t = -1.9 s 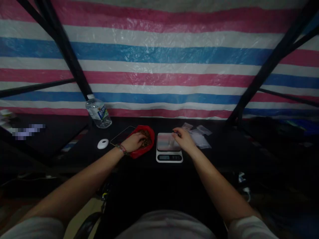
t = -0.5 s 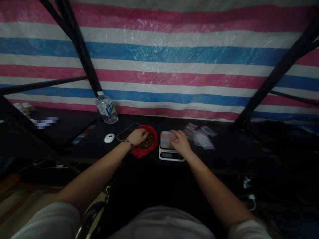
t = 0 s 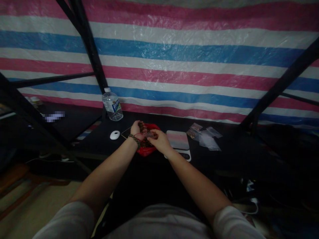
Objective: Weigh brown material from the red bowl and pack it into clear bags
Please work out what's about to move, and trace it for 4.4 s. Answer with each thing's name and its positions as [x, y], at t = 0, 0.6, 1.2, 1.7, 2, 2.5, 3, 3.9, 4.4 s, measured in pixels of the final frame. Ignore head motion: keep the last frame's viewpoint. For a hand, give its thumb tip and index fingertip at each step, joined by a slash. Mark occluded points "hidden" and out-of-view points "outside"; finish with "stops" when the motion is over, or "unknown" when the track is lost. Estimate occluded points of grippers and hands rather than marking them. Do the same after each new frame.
small clear plastic cup: [150, 135] [145, 137] [144, 137] [146, 137] [146, 137] [146, 136] [147, 135] [150, 134] [150, 133]
handful of brown material: [141, 126] [140, 129] [139, 131] [142, 133] [142, 133] [143, 134] [144, 133] [149, 133] [149, 133]
left hand: [141, 121]/[142, 123] [136, 124]/[139, 127] [136, 124]/[139, 126] [138, 125]/[141, 128] [138, 126]/[141, 129] [141, 129]/[143, 129] unknown

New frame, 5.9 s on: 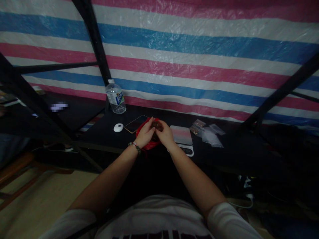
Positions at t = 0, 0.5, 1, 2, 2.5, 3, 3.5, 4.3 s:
small clear plastic cup: [158, 125] [174, 126] [183, 132] stops
handful of brown material: [157, 125] [174, 125] [184, 131] stops
left hand: [155, 128]/[155, 118] [155, 136]/[157, 133] [153, 136]/[155, 134] [155, 131]/[157, 130] [185, 127]/[188, 129] [184, 130]/[187, 131] [183, 125]/[187, 125] [182, 127]/[181, 127]
right hand: [155, 129]/[157, 121] [171, 129]/[174, 123] [182, 134]/[185, 126] [191, 135]/[191, 129] [190, 134]/[190, 129] [190, 134]/[187, 129] [187, 135]/[186, 128] [191, 134]/[189, 129]

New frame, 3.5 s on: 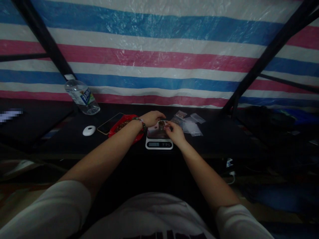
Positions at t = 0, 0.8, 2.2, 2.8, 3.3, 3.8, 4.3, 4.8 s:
clear zip bag: [191, 127] [191, 127] [191, 126] [190, 127] [190, 117] [154, 132] [147, 143] [144, 140]
left hand: [160, 119]/[165, 118] [159, 121]/[159, 121] [133, 134]/[133, 137] [138, 139]/[138, 142] [139, 151]/[138, 155] [149, 132]/[150, 136] [145, 143]/[147, 144] [147, 144]/[145, 148]
right hand: [166, 128]/[164, 122] [169, 128]/[168, 123] [200, 126]/[200, 123] [197, 128]/[198, 126] [196, 114]/[198, 110] [158, 132]/[160, 126] [144, 143]/[146, 141] [144, 148]/[137, 138]

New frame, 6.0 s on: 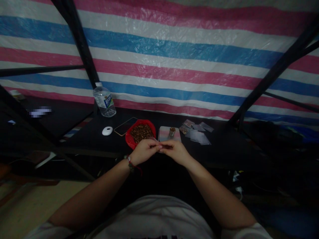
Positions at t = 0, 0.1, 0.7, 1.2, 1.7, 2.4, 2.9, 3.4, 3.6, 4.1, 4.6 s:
small clear plastic cup: [171, 133] [171, 133] [171, 133] [171, 133] [171, 133] [171, 133] [171, 133] [171, 134] [174, 133] [167, 129] [158, 133]
clear zip bag: [159, 144] [159, 145] [159, 144] [158, 145] [160, 146] [159, 150] [156, 150] [153, 145] [151, 140] [149, 137] [148, 136]
handful of brown material: [172, 131] [172, 131] [172, 131] [172, 131] [172, 131] [172, 131] [172, 131] [172, 132] [174, 131] [167, 128] [158, 133]
left hand: [161, 147]/[161, 151] [161, 147]/[161, 151] [159, 146]/[158, 153] [160, 148]/[159, 155] [157, 149]/[155, 157] [164, 157]/[164, 144] [161, 158]/[162, 142] [158, 153]/[158, 138] [155, 147]/[154, 134] [155, 142]/[151, 132] [154, 142]/[151, 131]
right hand: [159, 151]/[156, 145] [160, 151]/[156, 146] [162, 147]/[160, 143] [161, 149]/[159, 148] [167, 146]/[166, 149] [161, 154]/[158, 148] [159, 151]/[155, 148] [171, 136]/[172, 129] [172, 135]/[177, 127] [165, 132]/[167, 126] [157, 138]/[154, 130]

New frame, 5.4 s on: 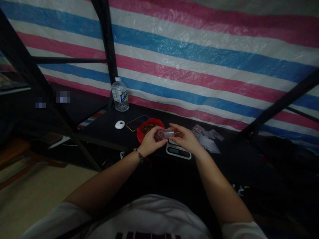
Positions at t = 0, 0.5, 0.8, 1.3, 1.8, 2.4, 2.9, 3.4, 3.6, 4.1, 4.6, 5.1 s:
small clear plastic cup: [169, 133] [182, 135] [185, 136] [182, 137] stops
clear zip bag: [159, 135] [154, 135] [155, 138] [155, 138] [167, 149] [171, 140] [171, 140] [170, 143] [167, 146] [155, 136] [163, 140] [167, 145]
handful of brown material: [159, 136] [152, 139] [154, 141] [156, 141] [168, 152] [171, 145] [170, 144] [170, 146] [167, 149] [157, 140] hidden hidden
left hand: [167, 140]/[164, 130] [152, 124]/[162, 127] [153, 126]/[164, 129] [153, 126]/[163, 127] [165, 138]/[174, 140] [172, 148]/[171, 143] [172, 149]/[171, 144] [172, 147]/[172, 140] [169, 142]/[170, 141] [154, 128]/[157, 129] [164, 147]/[169, 135] [170, 154]/[172, 140]
right hand: [171, 138]/[168, 124] [180, 138]/[181, 128] [183, 137]/[183, 130] [191, 139]/[188, 134] [165, 155]/[165, 154] [169, 150]/[170, 148] [170, 148]/[170, 149] [169, 151]/[170, 151] [171, 156]/[170, 152] [187, 142]/[188, 148] [174, 142]/[170, 138] [168, 149]/[164, 147]

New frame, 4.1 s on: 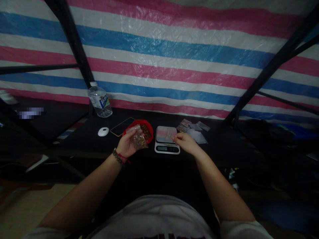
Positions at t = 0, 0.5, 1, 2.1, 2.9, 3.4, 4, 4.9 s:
clear zip bag: [139, 138] [147, 141] [152, 144] [150, 155] stops
left hand: [137, 130]/[140, 130] [149, 147]/[153, 134] [156, 153]/[157, 139] [154, 162]/[155, 154] [155, 163]/[155, 156] stops
right hand: [173, 138]/[175, 144] [157, 140]/[153, 138] [154, 149]/[151, 148] [140, 135]/[136, 135] [138, 136]/[135, 134] [141, 138]/[138, 138] [138, 138]/[135, 139] [170, 125]/[168, 125]

